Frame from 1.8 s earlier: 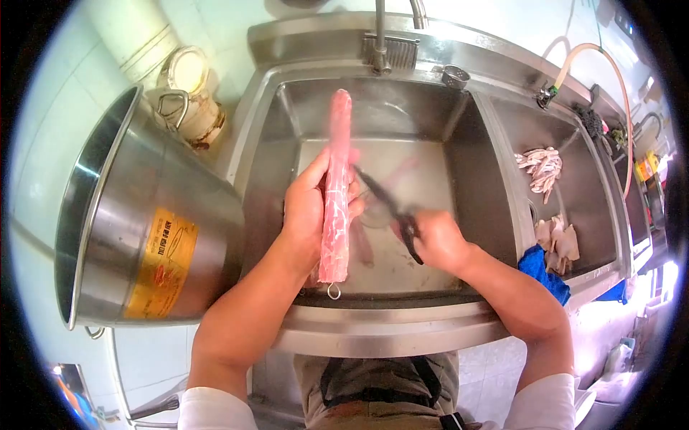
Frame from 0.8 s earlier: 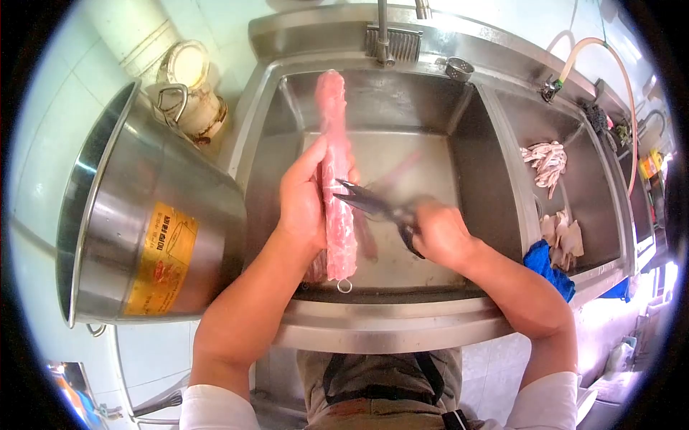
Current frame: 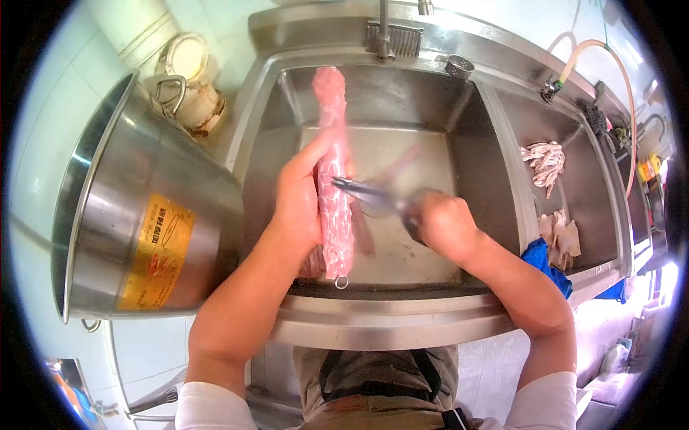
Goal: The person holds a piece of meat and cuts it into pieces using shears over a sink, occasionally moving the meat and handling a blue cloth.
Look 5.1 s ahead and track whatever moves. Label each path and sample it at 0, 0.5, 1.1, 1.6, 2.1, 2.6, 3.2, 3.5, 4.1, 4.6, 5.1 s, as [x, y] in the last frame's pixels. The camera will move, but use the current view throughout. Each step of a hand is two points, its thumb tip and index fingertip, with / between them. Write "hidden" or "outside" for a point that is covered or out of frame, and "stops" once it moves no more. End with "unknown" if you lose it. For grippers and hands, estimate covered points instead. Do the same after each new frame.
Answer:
black kitchen shears: [397, 204] [400, 199] [403, 204] [395, 207] [395, 215] [400, 206] [399, 205] [388, 210] [438, 219] [421, 239] [419, 156]
long pink meat piece with metal ring: [335, 174] [334, 177] [330, 180] [331, 188] [328, 187] [326, 188] [325, 189] [329, 190] [363, 196] hidden hidden
long pink meat piece with metal ring: [362, 227] [362, 227] [362, 227] [362, 227] [362, 227] [362, 227] [362, 227] [362, 227] [362, 227] [379, 191] [348, 186]
left hand: [325, 132]/[337, 146] [324, 127]/[341, 146] [305, 118]/[336, 143] [304, 121]/[336, 146] [305, 124]/[333, 149] [303, 121]/[332, 149] [304, 123]/[329, 150] [311, 122]/[336, 151] [379, 170]/[374, 178] [370, 191]/[365, 183] [367, 176]/[361, 159]
right hand: [417, 217]/[427, 211] [426, 215]/[424, 205] [422, 218]/[427, 217] [416, 220]/[428, 214] [415, 223]/[421, 214] [416, 217]/[427, 211] [412, 224]/[419, 214] [408, 218]/[417, 210] [452, 237]/[451, 235] [442, 247]/[441, 247] [433, 192]/[442, 188]

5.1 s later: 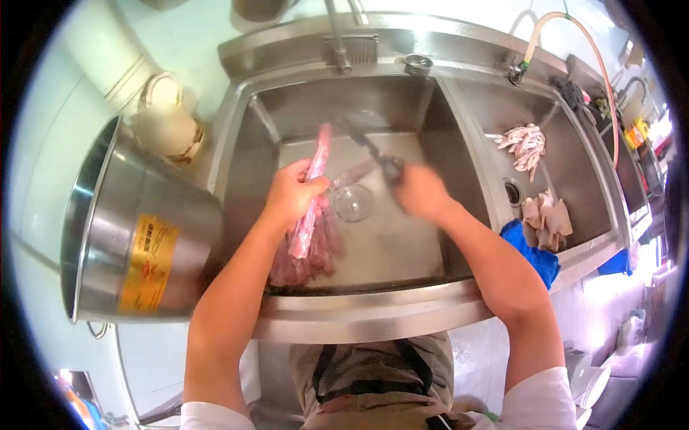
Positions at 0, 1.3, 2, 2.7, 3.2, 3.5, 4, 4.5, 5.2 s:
black kitchen shears: [379, 157] [394, 123] [392, 166] [384, 182] [386, 178] [391, 171] [365, 229] [364, 222] [364, 212]
long pink meat piece with metal ring: [312, 192] [320, 203] [324, 195] [318, 193] [308, 188] [302, 193] [285, 191] [283, 191] [294, 193]
blue cloth: [531, 253] [529, 262] [501, 285] stops
left hand: [326, 181]/[322, 167] [326, 183]/[334, 178] [327, 184]/[340, 180] [320, 185]/[332, 182] [300, 176]/[322, 169] [292, 169]/[321, 162] [269, 150]/[301, 159] [268, 149]/[299, 158] [277, 148]/[303, 150]
right hand: [396, 189]/[405, 184] [380, 152]/[394, 170] [417, 182]/[425, 173] [399, 197]/[411, 188] [405, 195]/[409, 187] [405, 199]/[409, 186] [382, 233]/[390, 219] [377, 226]/[389, 219] [377, 218]/[389, 212]

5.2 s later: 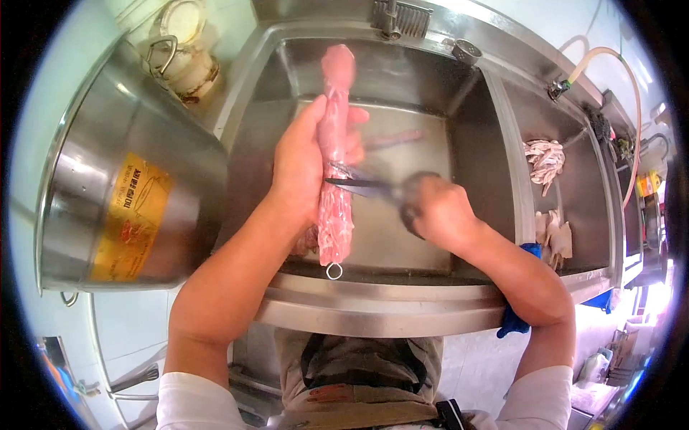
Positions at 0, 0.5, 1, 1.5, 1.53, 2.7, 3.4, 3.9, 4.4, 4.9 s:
black kitchen shears: [395, 192] [395, 197] [399, 201] [405, 187] [402, 193] [400, 194] [396, 219] [397, 215] [394, 219] [405, 202]
long pink meat piece with metal ring: [336, 157] [328, 157] [327, 157] [326, 151] [328, 153] [320, 156] [307, 151] [313, 158] [309, 149] [306, 153]
left hand: [320, 97]/[352, 107] [319, 100]/[355, 118] [319, 98]/[348, 114] [329, 89]/[342, 116] [328, 89]/[342, 116] [294, 81]/[318, 117] [275, 82]/[304, 115] [286, 85]/[312, 119] [289, 88]/[313, 115] [280, 93]/[303, 117]
right hand: [408, 202]/[423, 198] [408, 205]/[421, 199] [414, 211]/[426, 200] [426, 212]/[431, 204] [425, 214]/[430, 205] [414, 212]/[424, 205] [418, 226]/[425, 217] [414, 224]/[420, 215] [420, 224]/[428, 212] [422, 227]/[426, 218]

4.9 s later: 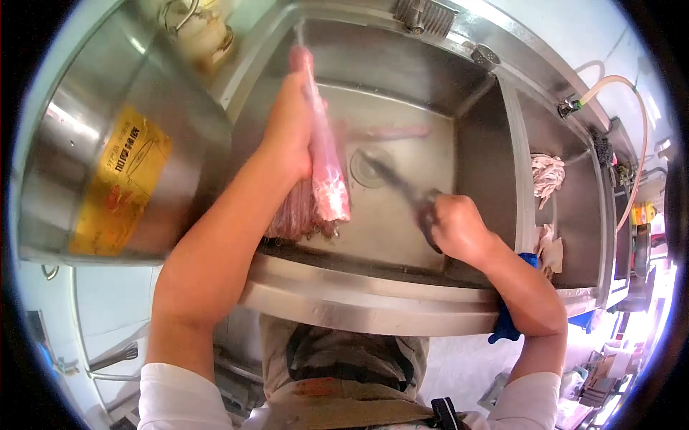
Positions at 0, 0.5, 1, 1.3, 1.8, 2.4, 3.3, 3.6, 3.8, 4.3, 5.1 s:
black kitchen shears: [413, 198] [393, 214] [388, 210] [391, 206] [401, 189] [411, 180] [401, 194] [410, 183] [400, 186] [407, 184] [395, 184]
long pink meat piece with metal ring: [320, 134] [341, 128] [325, 126] [332, 125] [333, 125] [328, 124] [333, 126] [327, 124] [340, 124] [335, 115] [347, 119]
left hand: [301, 67]/[321, 96] [340, 72]/[358, 93] [324, 71]/[343, 83] [331, 70]/[353, 85] [330, 69]/[352, 84] [321, 71]/[346, 82] [340, 78]/[344, 89] [303, 69]/[335, 85] [325, 71]/[347, 88] [322, 61]/[339, 80] [329, 66]/[357, 86]
right hand: [428, 225]/[434, 216] [420, 229]/[429, 212] [412, 227]/[421, 219] [415, 219]/[426, 205] [414, 212]/[427, 204] [414, 211]/[425, 206] [424, 206]/[425, 199] [424, 209]/[429, 202] [421, 211]/[430, 199] [421, 206]/[418, 201] [412, 205]/[423, 199]

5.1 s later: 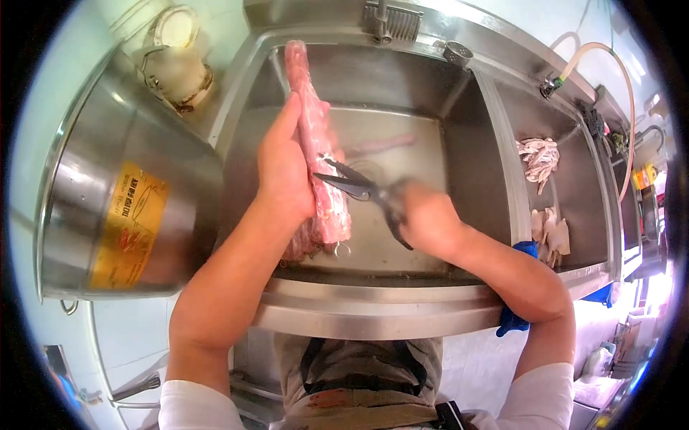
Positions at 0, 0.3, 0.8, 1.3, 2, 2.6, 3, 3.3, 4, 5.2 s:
black kitchen shears: [380, 195] [391, 186] [388, 208] [382, 208] [382, 218] [386, 198] [378, 208] [371, 211] [391, 178] [430, 144]
long pink meat piece with metal ring: [318, 143] [313, 145] [305, 148] [311, 148] [305, 149] [304, 147] [306, 146] [306, 147] [313, 149] hidden
long pink meat piece with metal ring: [386, 144] [386, 144] [386, 144] [386, 144] [386, 144] [386, 144] [386, 144] [386, 144] [386, 144] [362, 143]
left hand: [293, 97]/[322, 111] [286, 99]/[316, 111] [282, 100]/[308, 112] [288, 104]/[313, 116] [285, 98]/[307, 110] [278, 94]/[296, 109] [280, 98]/[306, 110] [276, 101]/[303, 111] [304, 102]/[316, 114] [379, 132]/[383, 138]
right hand: [399, 213]/[409, 205] [405, 216]/[412, 209] [412, 217]/[418, 210] [399, 221]/[412, 212] [399, 226]/[407, 216] [415, 213]/[415, 208] [398, 228]/[405, 209] [389, 236]/[391, 223] [404, 208]/[415, 203] [443, 176]/[447, 177]

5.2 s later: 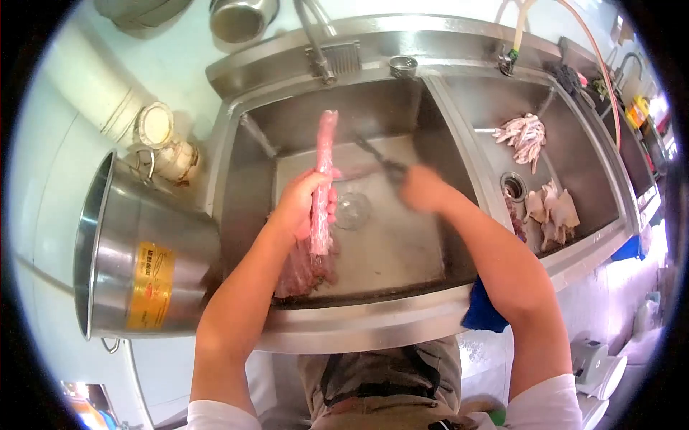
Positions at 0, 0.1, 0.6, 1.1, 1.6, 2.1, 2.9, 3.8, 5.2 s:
black kitchen shears: [388, 166] [389, 156] [363, 171] [380, 165] [363, 174] [364, 171] [360, 180] [368, 168] [362, 180]
long pink meat piece with metal ring: [322, 184] [316, 188] [313, 193] [301, 196] [307, 200] [307, 198] [303, 200] [300, 203] [330, 220]
left hand: [325, 174]/[334, 176] [317, 166]/[334, 177] [311, 177]/[320, 176] [298, 179]/[309, 177] [299, 183]/[318, 187] [300, 183]/[318, 182] [295, 186]/[314, 192] [287, 187]/[315, 174] [306, 147]/[364, 152]
right hand: [406, 191]/[413, 191] [398, 190]/[408, 186] [390, 190]/[398, 174] [398, 188]/[403, 182] [381, 190]/[390, 184] [384, 186]/[395, 175] [376, 193]/[387, 185] [378, 190]/[390, 186] [378, 213]/[380, 206]

